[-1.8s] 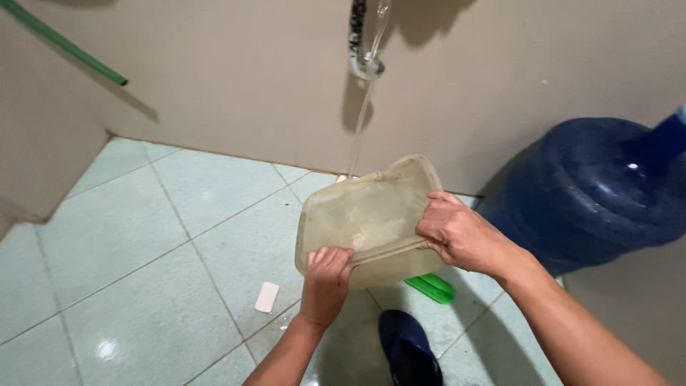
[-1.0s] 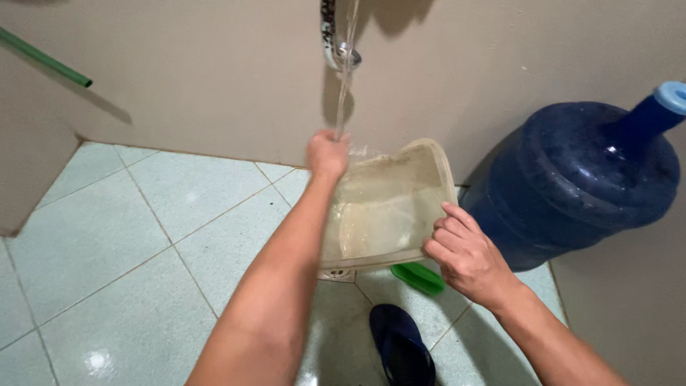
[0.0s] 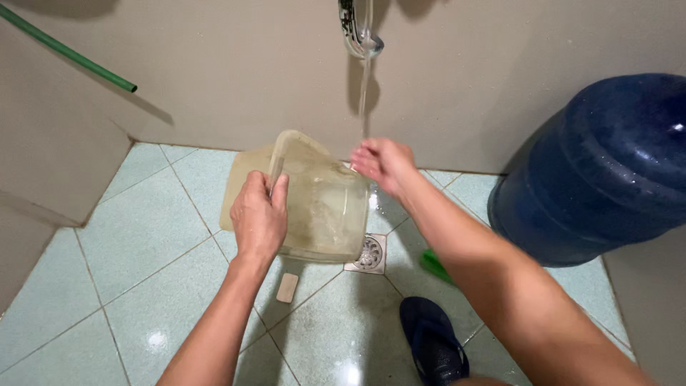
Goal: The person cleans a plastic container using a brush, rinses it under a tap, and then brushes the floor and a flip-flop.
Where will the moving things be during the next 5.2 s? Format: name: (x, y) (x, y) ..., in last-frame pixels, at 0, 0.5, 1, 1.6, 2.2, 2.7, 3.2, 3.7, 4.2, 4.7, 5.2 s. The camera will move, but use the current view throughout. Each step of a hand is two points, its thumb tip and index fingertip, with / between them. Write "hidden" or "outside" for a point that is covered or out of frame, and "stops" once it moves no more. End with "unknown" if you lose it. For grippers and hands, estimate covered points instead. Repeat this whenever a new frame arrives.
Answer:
translucent plastic container: (303, 200) (267, 182) (310, 179) (332, 159) (357, 165) (357, 172) (346, 164) (324, 156) (294, 163) (304, 175) (331, 209)
left hand: (284, 177)/(270, 192) (307, 180)/(298, 187) (372, 187)/(365, 173) (392, 160)/(385, 140) (384, 150)/(370, 130) (396, 140)/(380, 115) (398, 137)/(393, 117) (383, 113)/(374, 115) (261, 130)/(272, 110) (266, 127)/(281, 110) (351, 136)/(364, 129)
right hand: (368, 144)/(363, 147) (338, 121)/(326, 148) (372, 158)/(369, 161) (393, 156)/(390, 159) (401, 161)/(401, 162) (404, 180)/(395, 178) (396, 171)/(389, 169) (377, 141)/(372, 141) (355, 87)/(353, 102) (329, 93)/(322, 90) (345, 144)/(330, 148)

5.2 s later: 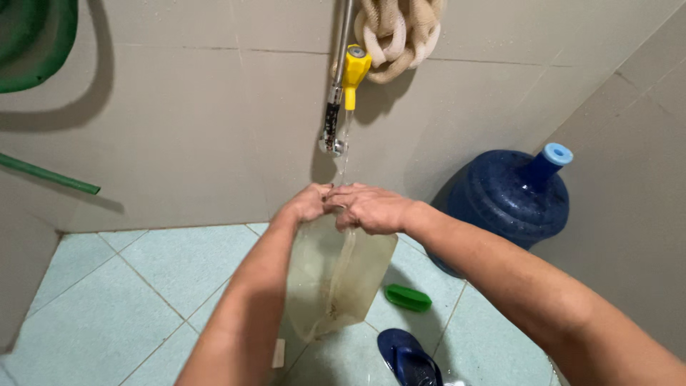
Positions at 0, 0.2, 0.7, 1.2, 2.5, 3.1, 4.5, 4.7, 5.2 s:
translucent plastic container: (338, 273) (345, 265) (350, 245) (368, 233) (375, 237) (312, 225) (373, 243) (378, 248) (354, 252)
left hand: (334, 210)/(342, 203) (334, 203)/(350, 189) (349, 177)/(342, 174) (330, 183)/(323, 188) (364, 195)/(357, 199) (350, 204)/(340, 188) (319, 210)/(316, 221) (305, 212)/(316, 226) (376, 221)/(362, 213)
right hand: (354, 226)/(343, 230) (352, 229)/(346, 225) (351, 183)/(354, 182) (390, 186)/(390, 190) (410, 196)/(408, 207) (350, 191)/(350, 190) (433, 263)/(428, 258) (446, 261)/(444, 262) (416, 253)/(413, 253)

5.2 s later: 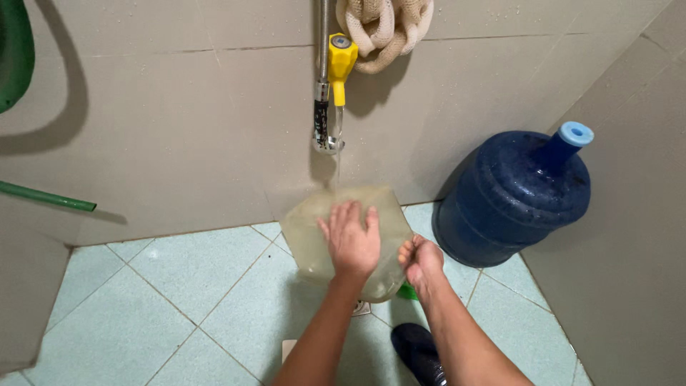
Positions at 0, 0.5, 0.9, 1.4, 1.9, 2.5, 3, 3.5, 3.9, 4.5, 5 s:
translucent plastic container: (348, 242) (361, 267) (340, 241) (375, 242) (392, 237) (334, 236) (254, 232) (306, 234) (318, 227) (299, 234) (336, 208)
left hand: (367, 211)/(353, 203) (327, 199)/(317, 207) (344, 177)/(343, 182) (340, 179)/(338, 181) (320, 207)/(337, 210) (263, 250)/(272, 252) (166, 280)/(189, 278) (227, 231)/(243, 246) (293, 200)/(297, 203) (325, 159)/(334, 167) (387, 209)/(385, 203)
right hand: (415, 238)/(412, 238) (415, 237)/(410, 244) (399, 210)/(396, 218) (450, 214)/(441, 220) (449, 239)/(436, 233) (391, 245)/(377, 244) (306, 204)/(304, 210) (335, 186)/(340, 201) (334, 161)/(342, 174) (330, 172)/(325, 177) (371, 155)/(373, 165)

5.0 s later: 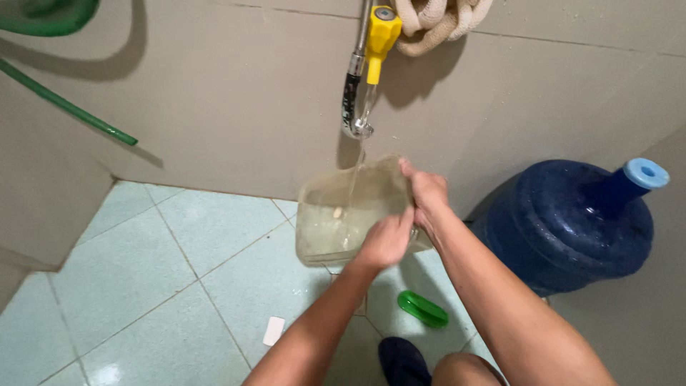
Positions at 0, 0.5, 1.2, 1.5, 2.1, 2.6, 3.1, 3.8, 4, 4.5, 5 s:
translucent plastic container: (357, 211) (398, 212) (353, 250) (322, 250) (348, 216) (343, 226) (304, 284) (330, 245) (333, 244) (323, 247) (323, 248)
yellow tap knob: (384, 26) (384, 26) (384, 26) (384, 26) (384, 26) (384, 26) (384, 26) (384, 26) (381, 11) (380, 6) (369, 13)
left hand: (409, 222)/(410, 216) (357, 240)/(351, 247) (353, 206)/(349, 207) (361, 180)/(360, 172) (392, 256)/(371, 264) (312, 259)/(307, 251) (281, 253)/(272, 251) (270, 234)/(279, 248) (273, 233)/(283, 248) (267, 233)/(272, 251) (263, 228)/(273, 242)
right hand: (404, 164)/(405, 175) (449, 192)/(454, 191) (393, 209)/(389, 213) (361, 184)/(353, 194) (405, 189)/(399, 195) (394, 199)/(393, 208) (335, 188)/(332, 190) (386, 34)/(392, 26) (381, 17)/outside (372, 13)/outside (380, 88)/(397, 86)

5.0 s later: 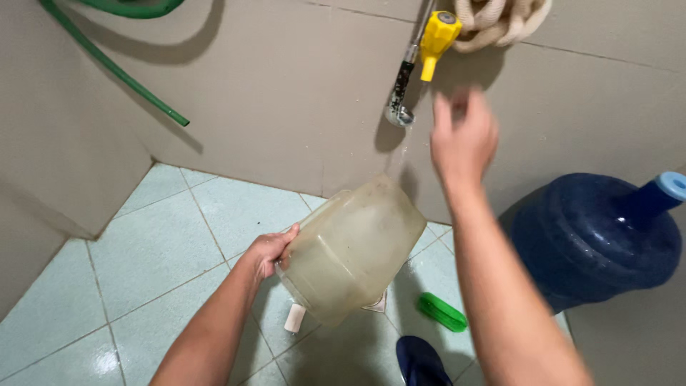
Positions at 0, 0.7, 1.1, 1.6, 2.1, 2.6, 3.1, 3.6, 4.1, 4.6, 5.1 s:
translucent plastic container: (352, 251) (359, 265) (371, 248) (269, 283) outside outside outside outside (125, 340) (121, 336) (120, 362)
left hand: (298, 224)/(304, 239) (299, 233)/(307, 248) (280, 272)/(288, 271) outside/(125, 382) outside outside unknown
right hand: (439, 101)/(454, 101) (405, 250)/(396, 253) (406, 259)/(408, 252) (303, 290)/(303, 285) outside outside outside outside (102, 363)/(107, 359) (112, 346)/(103, 352) (109, 360)/(107, 369)

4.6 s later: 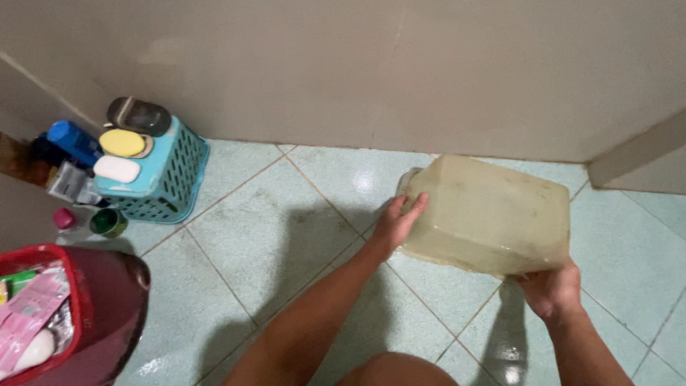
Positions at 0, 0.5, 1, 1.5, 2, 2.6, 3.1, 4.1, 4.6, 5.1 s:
translucent plastic container: (486, 217) (461, 221) (435, 224) (453, 212) stops
green scrub brush: outside outside outside outside outside outside outside (277, 146) (279, 148) (246, 242)
left hand: (424, 197)/(405, 198) (394, 211)/(390, 213) (376, 204)/(376, 202) (477, 217)/(467, 189) (653, 348)/(662, 316) outside (679, 383)/outside (242, 199)/(227, 172) (238, 220)/(225, 208) (234, 225)/(222, 217)
right hand: (554, 245)/(531, 233) (534, 244)/(514, 239) (528, 248)/(508, 253) outside/(671, 357) outside outside outside (281, 150)/(288, 136) (293, 148)/(299, 143) (301, 246)/(286, 244)

